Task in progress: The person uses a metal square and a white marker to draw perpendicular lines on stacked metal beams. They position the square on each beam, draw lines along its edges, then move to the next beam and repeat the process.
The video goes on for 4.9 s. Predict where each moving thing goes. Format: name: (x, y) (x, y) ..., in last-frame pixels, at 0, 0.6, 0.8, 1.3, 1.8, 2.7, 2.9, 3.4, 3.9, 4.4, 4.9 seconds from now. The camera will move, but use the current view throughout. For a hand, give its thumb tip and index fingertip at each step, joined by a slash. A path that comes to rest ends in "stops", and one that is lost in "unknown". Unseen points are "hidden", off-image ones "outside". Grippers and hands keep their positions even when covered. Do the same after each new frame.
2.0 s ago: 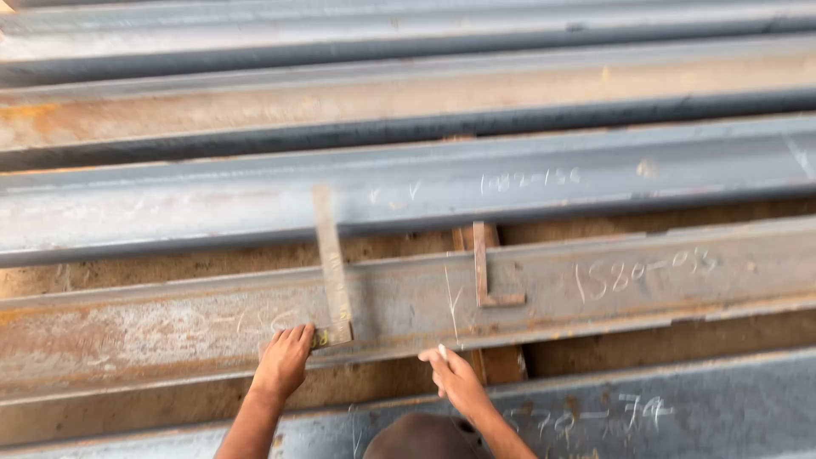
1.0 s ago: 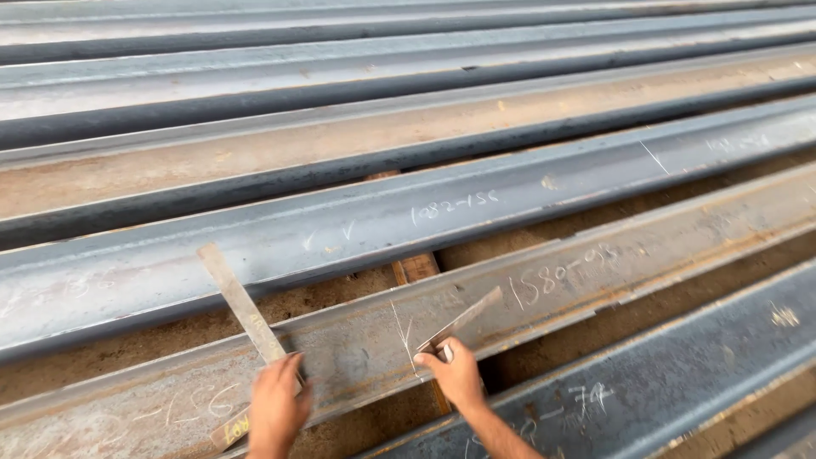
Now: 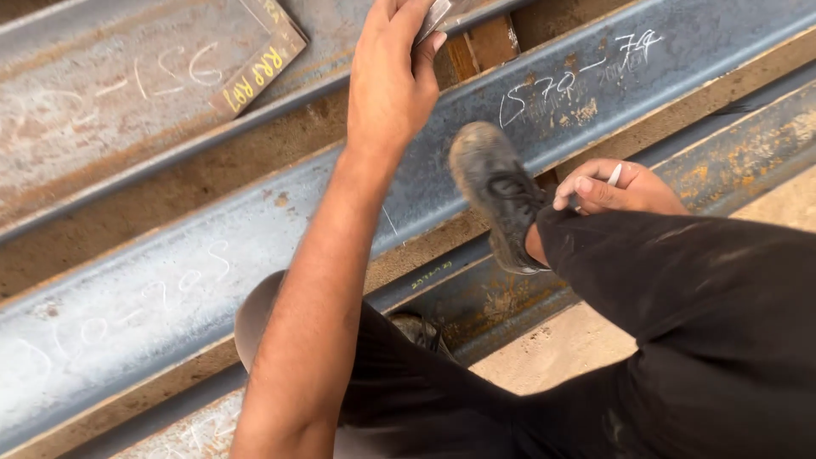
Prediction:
small metal try square: (433, 18) (434, 32) (454, 12) (449, 30) (458, 24) stops
white chalk marker: (616, 173) (504, 180) (503, 178) (506, 170) (508, 168) (510, 147) (496, 66) (433, 71) (440, 69) (503, 28) (446, 65)
left hand: (436, 35)/outside (424, 46)/(421, 26) (444, 35)/(443, 14) (436, 47)/(436, 29) (443, 41)/(444, 23) (445, 38)/(444, 24) (448, 40)/(448, 24) (444, 42)/(441, 27) stops
right hand: (579, 183)/(564, 198) (487, 179)/(494, 177) (485, 174)/(496, 174) (491, 163)/(509, 168) (493, 161)/(509, 164) (492, 147)/(502, 141) (500, 77)/(495, 77) (436, 74)/(432, 79) (434, 71)/(430, 74) (503, 38)/(483, 41) (461, 72)/(456, 81)

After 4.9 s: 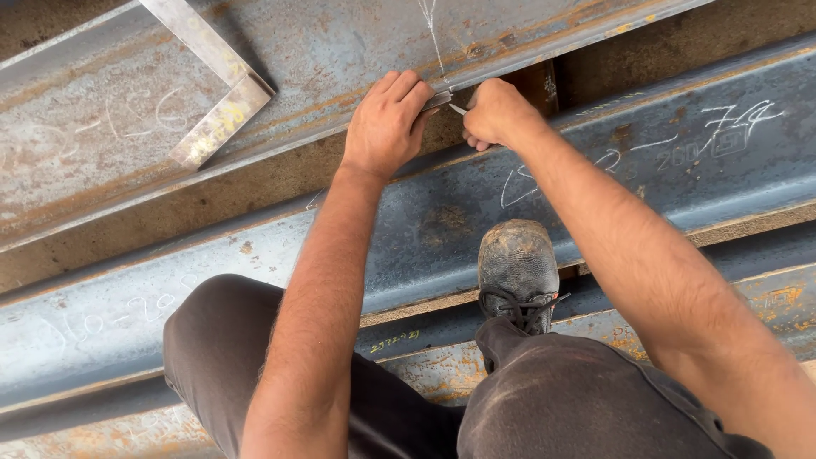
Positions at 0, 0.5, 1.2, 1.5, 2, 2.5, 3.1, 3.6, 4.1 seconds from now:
small metal try square: (439, 99) (441, 102) (442, 98) (441, 95) outside outside outside outside outside
white chalk marker: (458, 110) (453, 112) (463, 107) (547, 50) outside outside outside outside outside
left hand: (433, 110)/(427, 95) (435, 112)/(431, 97) (436, 109)/(431, 92) (433, 108)/(428, 92) outside outside outside outside outside
right hand: (474, 122)/(468, 130) (449, 110)/(439, 108) (469, 115)/(459, 119) (546, 80)/(525, 67) outside (561, 1)/outside outside outside outside

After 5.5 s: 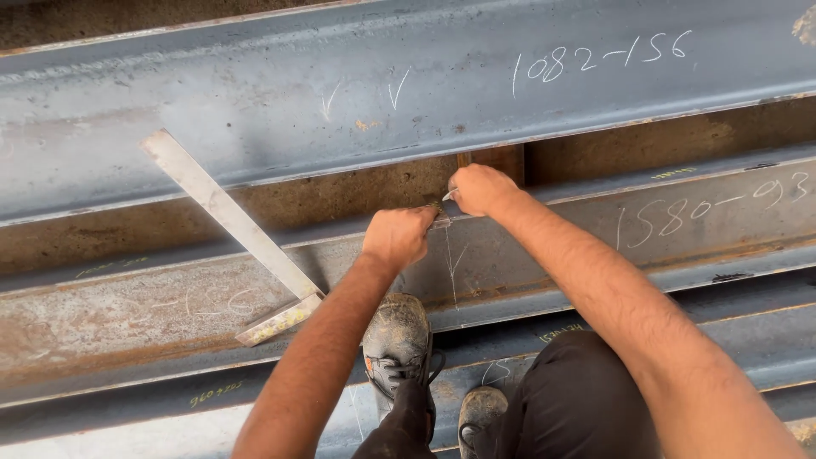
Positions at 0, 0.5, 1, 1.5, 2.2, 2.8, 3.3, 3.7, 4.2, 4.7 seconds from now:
large metal try square: (245, 229) (245, 229) (245, 229) (245, 229) (245, 229) (257, 214) outside outside (17, 133) (208, 69)
small metal try square: (437, 214) (440, 220) (439, 215) (441, 213) (459, 225) (554, 109) (527, 122) (529, 90) (530, 109) (531, 130)
white chalk marker: (449, 195) (469, 220) (442, 196) (489, 239) hidden hidden hidden hidden hidden hidden
left hand: (418, 227)/(428, 217) (419, 228)/(430, 216) (421, 225)/(429, 217) (419, 226)/(429, 213) (453, 262)/(453, 237) (310, 245)/(280, 255) outside outside (165, 150)/(202, 191) (269, 55)/(313, 68)
right hand: (455, 196)/(453, 195) (480, 204)/(470, 211) (446, 199)/(450, 199) (496, 227)/(481, 237) (477, 248)/(470, 210) (564, 159)/(583, 159) (545, 162)/(556, 166) (546, 132)/(557, 133) (519, 126)/(543, 83) (387, 53)/(381, 63)

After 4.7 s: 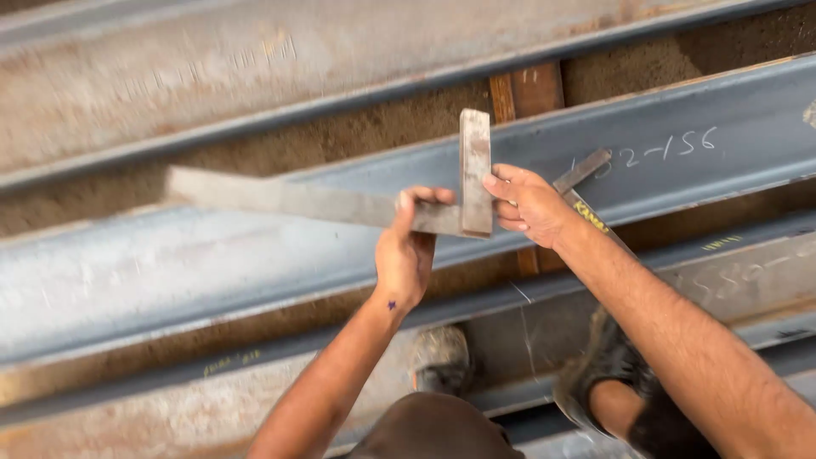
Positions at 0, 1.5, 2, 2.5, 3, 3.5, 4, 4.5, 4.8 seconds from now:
large metal try square: (351, 207) (413, 245) (406, 248) stops
left hand: (405, 197)/(432, 199) (397, 254)/(399, 235) (382, 247)/(391, 240) (372, 245)/(381, 241) (379, 245)/(383, 241) (387, 251)/(384, 244) stops
right hand: (482, 178)/(472, 182) (450, 236)/(451, 229) (442, 236)/(447, 229) (440, 242)/(445, 230) stops

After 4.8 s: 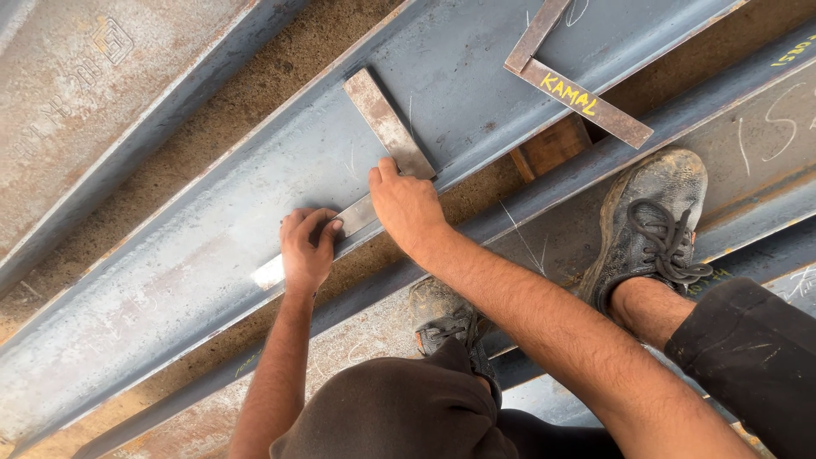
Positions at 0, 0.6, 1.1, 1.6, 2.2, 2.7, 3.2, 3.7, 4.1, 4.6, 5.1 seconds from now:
large metal try square: (353, 217) (361, 212) (361, 213) (359, 215) (356, 215) (359, 215) (358, 214) (357, 214) (356, 215) (325, 253) (250, 225)
white chalk marker: hidden (442, 87) (383, 63) (373, 69) (378, 65) (383, 62) (403, 115) (416, 124) (427, 131) (423, 184) (419, 238)
left hand: (339, 222)/(334, 215) (334, 217)/(329, 220) (332, 220)/(328, 220) (332, 220)/(328, 221) (331, 220)/(327, 220) (331, 221)/(328, 221) (330, 221)/(328, 221) (330, 220)/(327, 220) (331, 220)/(326, 218) (316, 285)/(281, 269) (217, 261)/(176, 253)
right hand: (393, 196)/(393, 179) (429, 88)/(428, 76) (394, 66)/(393, 55) (380, 82)/(378, 69) (438, 167)/(449, 168) (393, 76)/(392, 60) (410, 127)/(411, 120) (440, 171)/(447, 174) (435, 125)/(439, 129) (420, 225)/(396, 181) (386, 249)/(378, 238)

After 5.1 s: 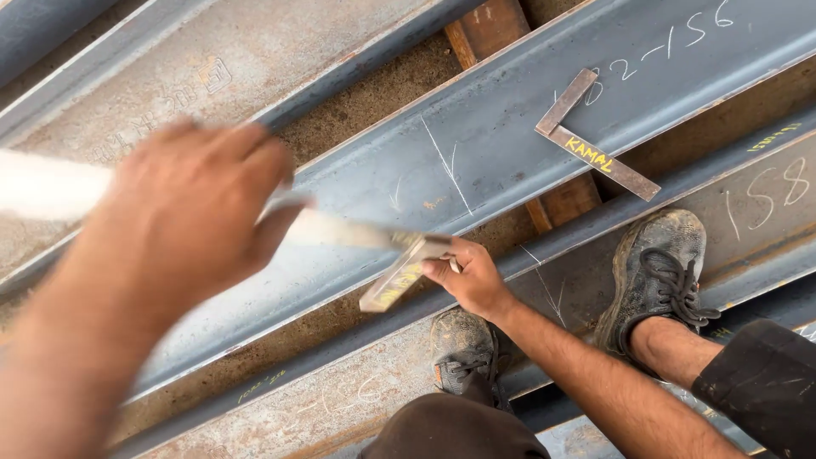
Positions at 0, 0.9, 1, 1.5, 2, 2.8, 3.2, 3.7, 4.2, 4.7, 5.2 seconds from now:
large metal try square: (319, 227) (427, 149) (425, 144) (420, 149) (419, 150) (407, 146) stops
small metal try square: (581, 149) (581, 149) (581, 149) (561, 135) (551, 119) (439, 161) stops
white chalk marker: (454, 264) (468, 313) (468, 307) hidden hidden hidden hidden hidden hidden hidden hidden
left hand: (303, 244)/(269, 233) (415, 272)/(414, 233) (418, 270)/(417, 232) (412, 278)/(417, 238) (414, 274)/(416, 238) (410, 268)/(412, 241) stops
right hand: (423, 270)/(416, 261) (462, 255)/(462, 264) (461, 253)/(463, 263) (539, 169)/(570, 157) (558, 137)/(543, 116) (467, 158)/(459, 147) stops

